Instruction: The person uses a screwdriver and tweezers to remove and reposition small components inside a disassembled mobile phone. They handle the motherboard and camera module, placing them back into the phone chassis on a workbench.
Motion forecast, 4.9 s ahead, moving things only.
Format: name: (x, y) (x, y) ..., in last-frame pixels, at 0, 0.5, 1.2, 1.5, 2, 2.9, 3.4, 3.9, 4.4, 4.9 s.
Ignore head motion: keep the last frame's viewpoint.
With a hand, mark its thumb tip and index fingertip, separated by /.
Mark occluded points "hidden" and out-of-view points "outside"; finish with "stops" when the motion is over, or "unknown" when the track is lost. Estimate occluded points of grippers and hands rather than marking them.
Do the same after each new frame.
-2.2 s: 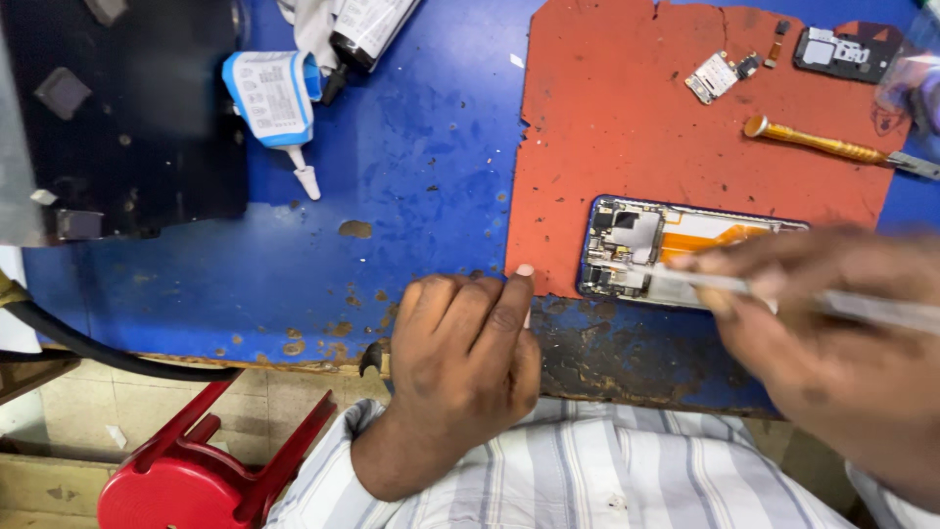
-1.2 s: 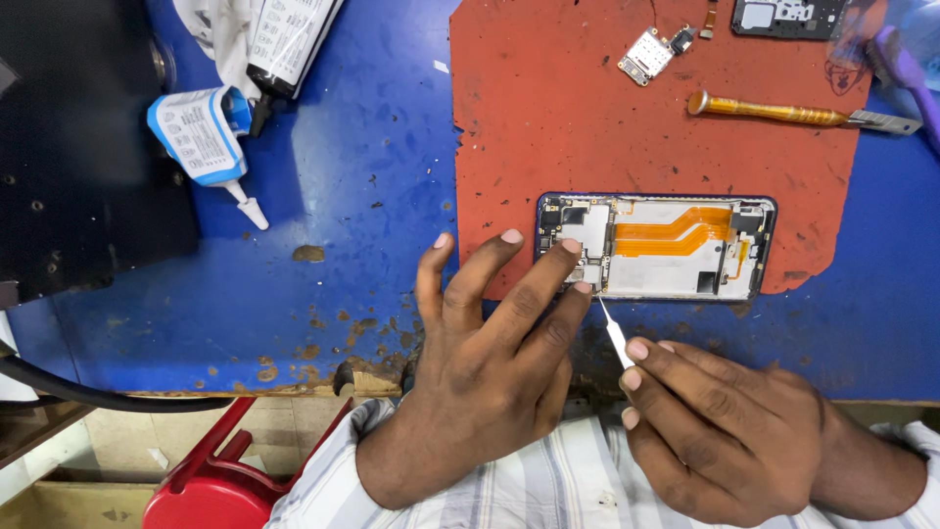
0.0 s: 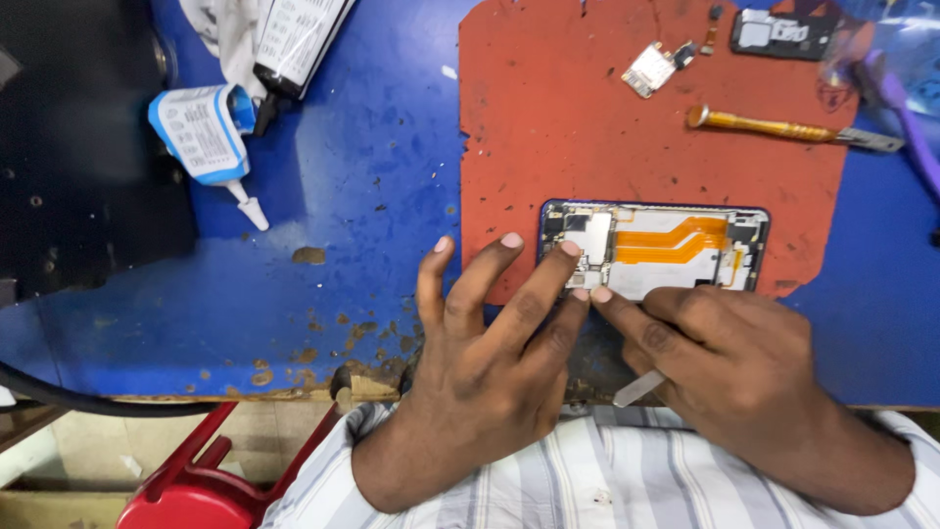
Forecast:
metal tweezers: (640, 388) (630, 383) (646, 363) (674, 358) (614, 386) (690, 366) (633, 386) (626, 384) (636, 388) (615, 369)
left hand: (547, 345)/(573, 295) (541, 351)/(572, 293) (549, 345)/(573, 291) (553, 343)/(575, 297) (552, 339)/(576, 291) (556, 347)/(580, 316) (518, 348)/(541, 317) (519, 341)/(553, 295) (549, 334)/(570, 291) (538, 342)/(576, 286)
right hand: (626, 344)/(602, 300) (620, 343)/(598, 292) (627, 334)/(607, 290) (644, 319)/(630, 284) (639, 340)/(602, 297) (662, 308)/(654, 276) (631, 347)/(597, 300) (632, 344)/(596, 295) (626, 332)/(596, 296) (619, 334)/(596, 291)

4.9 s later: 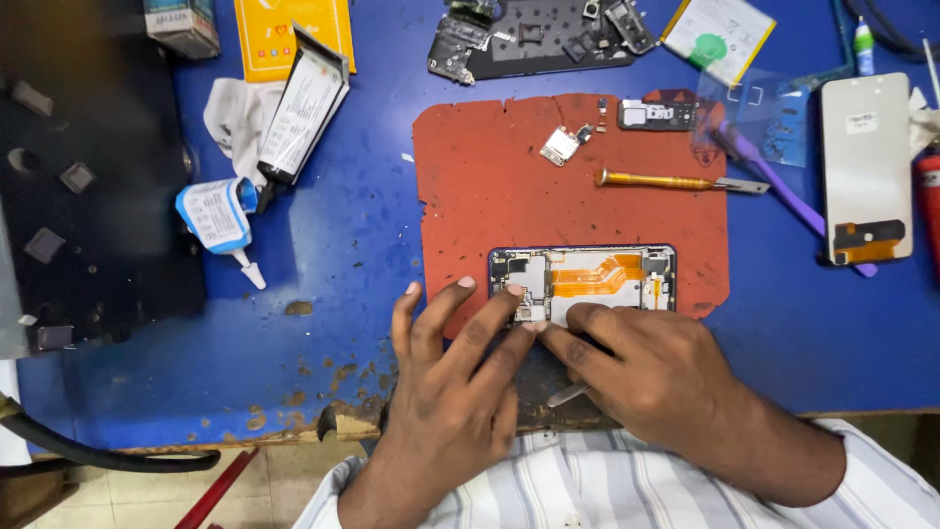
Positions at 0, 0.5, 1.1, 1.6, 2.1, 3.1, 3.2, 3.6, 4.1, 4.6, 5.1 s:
metal tweezers: (567, 394) (571, 397) (619, 310) (665, 225) (713, 228) stops
small square camera module: (592, 9) (592, 9) (592, 9) (592, 9) (592, 9) (586, 5) (583, 8) outside (505, 90) (505, 90) hidden
left hand: (501, 376)/(527, 323) (501, 361)/(532, 291) (502, 361)/(533, 291) (503, 366)/(534, 294) (502, 357)/(524, 288) (504, 358)/(525, 284) (503, 357)/(526, 285) (503, 358)/(525, 285) (502, 356)/(521, 285) stops
right hand: (573, 365)/(545, 327) (577, 367)/(546, 326) (620, 315)/(607, 283) (689, 226)/(698, 193) unknown

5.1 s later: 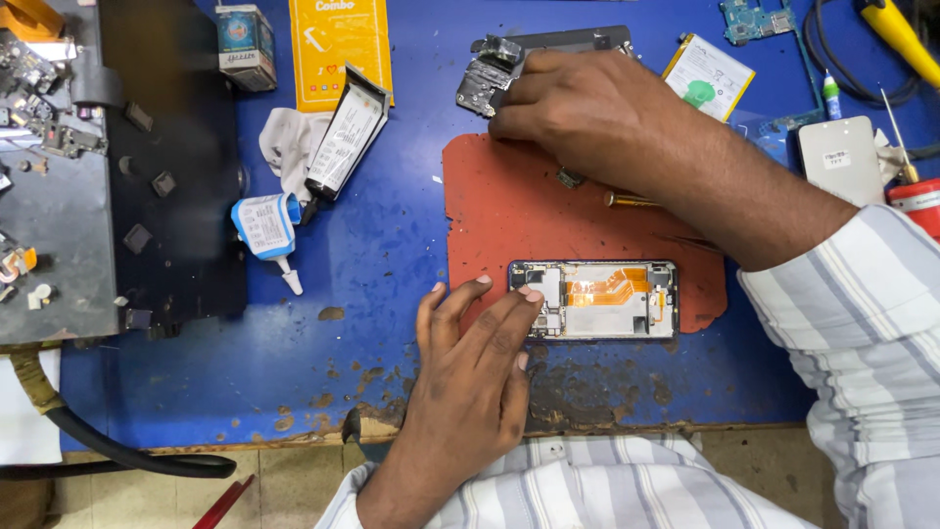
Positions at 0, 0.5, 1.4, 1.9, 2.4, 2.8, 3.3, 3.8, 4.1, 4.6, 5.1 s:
small black camera module: hidden hidden hidden hidden hidden (610, 84) (610, 84) (610, 84) (610, 84) (613, 82) (552, 300)
left hand: (515, 362)/(532, 295) (515, 361)/(532, 295) (516, 365)/(534, 298) (517, 376)/(539, 322) (522, 384)/(541, 326) (517, 379)/(538, 327) (517, 378)/(538, 326) (513, 370)/(536, 321) (510, 368)/(535, 318) (512, 366)/(534, 316) (509, 366)/(528, 313)
right hand: (536, 143)/(506, 126) (564, 135)/(541, 117) (583, 324)/(579, 296) (589, 316)/(582, 293) (588, 342)/(560, 318) (587, 342)/(557, 314) (589, 342)/(558, 317) (664, 195)/(637, 180) (652, 77)/(638, 61) (626, 84)/(630, 62) (596, 300)/(560, 286)

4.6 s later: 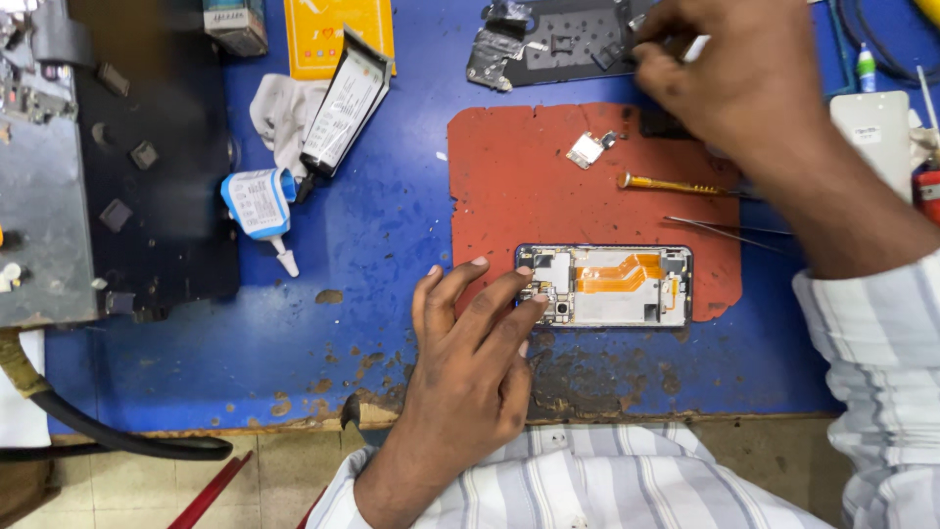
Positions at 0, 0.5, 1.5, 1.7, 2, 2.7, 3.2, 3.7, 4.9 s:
small black camera module: (632, 51) (560, 285) (547, 313) (548, 314) (550, 310) stops
right hand: (645, 54)/(650, 30) (605, 285)/(568, 271) (568, 337)/(561, 312) (560, 338)/(560, 313) (562, 346)/(560, 321) (572, 353)/(558, 318) (579, 332)/(569, 307) (574, 359)/(553, 321) (583, 345)/(552, 314)

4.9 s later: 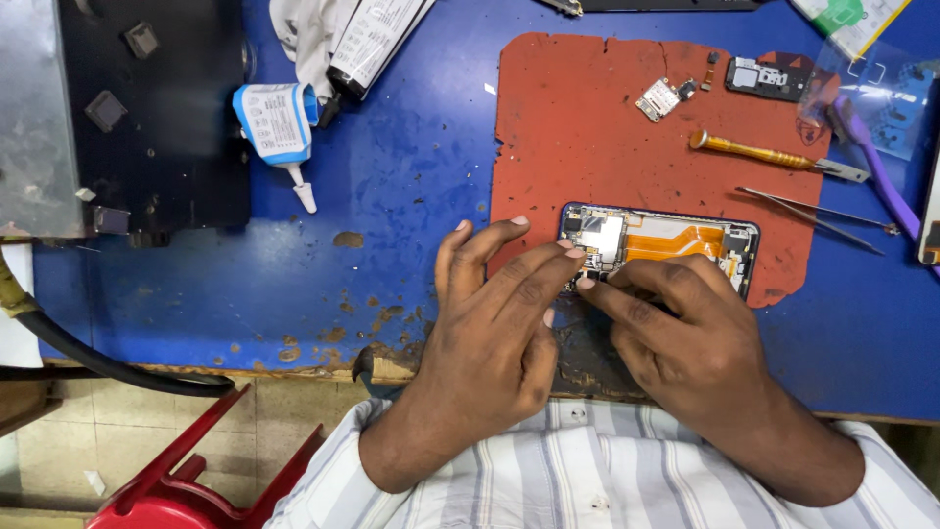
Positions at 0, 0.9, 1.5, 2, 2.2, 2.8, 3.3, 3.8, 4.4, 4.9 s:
gold precision screwdriver: (755, 151) (755, 151) (755, 151) (755, 151) (755, 151) (755, 151) (755, 151) (755, 151) (735, 153) (787, 123)
left hand: (537, 321)/(573, 253) (533, 316)/(570, 258) (540, 324)/(577, 268) (543, 323)/(572, 270) (542, 329)/(568, 273) (520, 318)/(555, 275) (518, 304)/(552, 265) (489, 285)/(531, 242) (560, 26)/outside (520, 28)/outside
right hand: (617, 320)/(591, 283) (605, 344)/(595, 304) (677, 290)/(663, 263) (620, 301)/(594, 253) (619, 304)/(593, 253) (822, 250)/(825, 217) (922, 309)/(929, 289) (881, 302)/(877, 297) (748, 177)/(761, 149) (787, 167)/(804, 126)

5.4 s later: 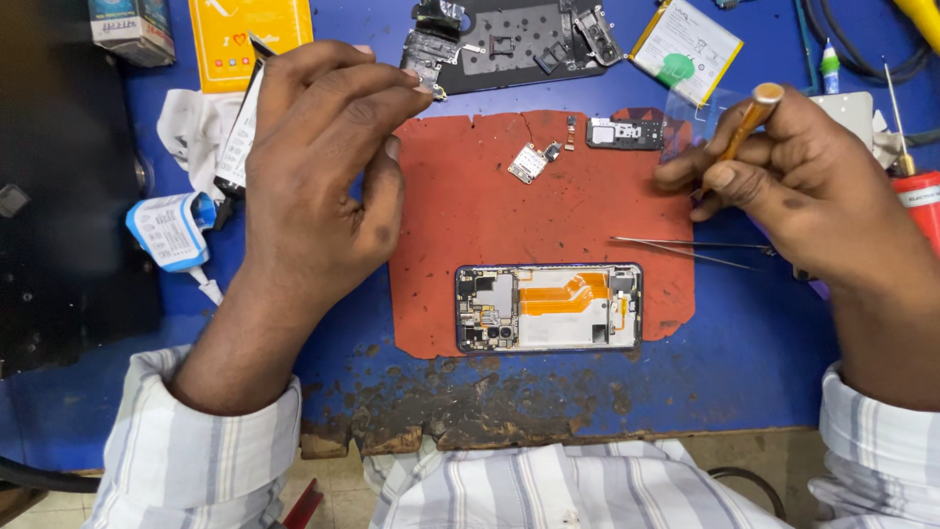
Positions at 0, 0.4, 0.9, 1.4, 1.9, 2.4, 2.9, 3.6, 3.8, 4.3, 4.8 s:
gold precision screwdriver: (737, 138) (745, 126) (773, 112) (706, 121) (642, 129) (582, 136) (667, 146) (614, 255) (580, 277) (554, 289) (536, 318)
short brown flex connector: (570, 134) (570, 134) (570, 134) (570, 134) (570, 134) (560, 121) (591, 142) (526, 273) (514, 279) (507, 293) (487, 305)
left hand: (379, 144)/(414, 105) (392, 159)/(430, 113) (396, 160)/(434, 115) (406, 171)/(444, 128) (469, 238)/(480, 200) (464, 239)/(480, 194) (461, 226)/(475, 186) (453, 211)/(461, 176) (448, 204)/(458, 161) (404, 365)/(411, 344) (452, 385)/(463, 358)
right hand: (720, 170)/(715, 154) (712, 155)/(731, 130) (749, 129)/(761, 108) (816, 137)/(795, 134) (750, 140)/(744, 135) (595, 136)/(571, 107) (623, 151)/(614, 134) (562, 273)/(542, 254) (537, 280)/(524, 264) (554, 289)/(510, 279) (515, 312)/(508, 281)

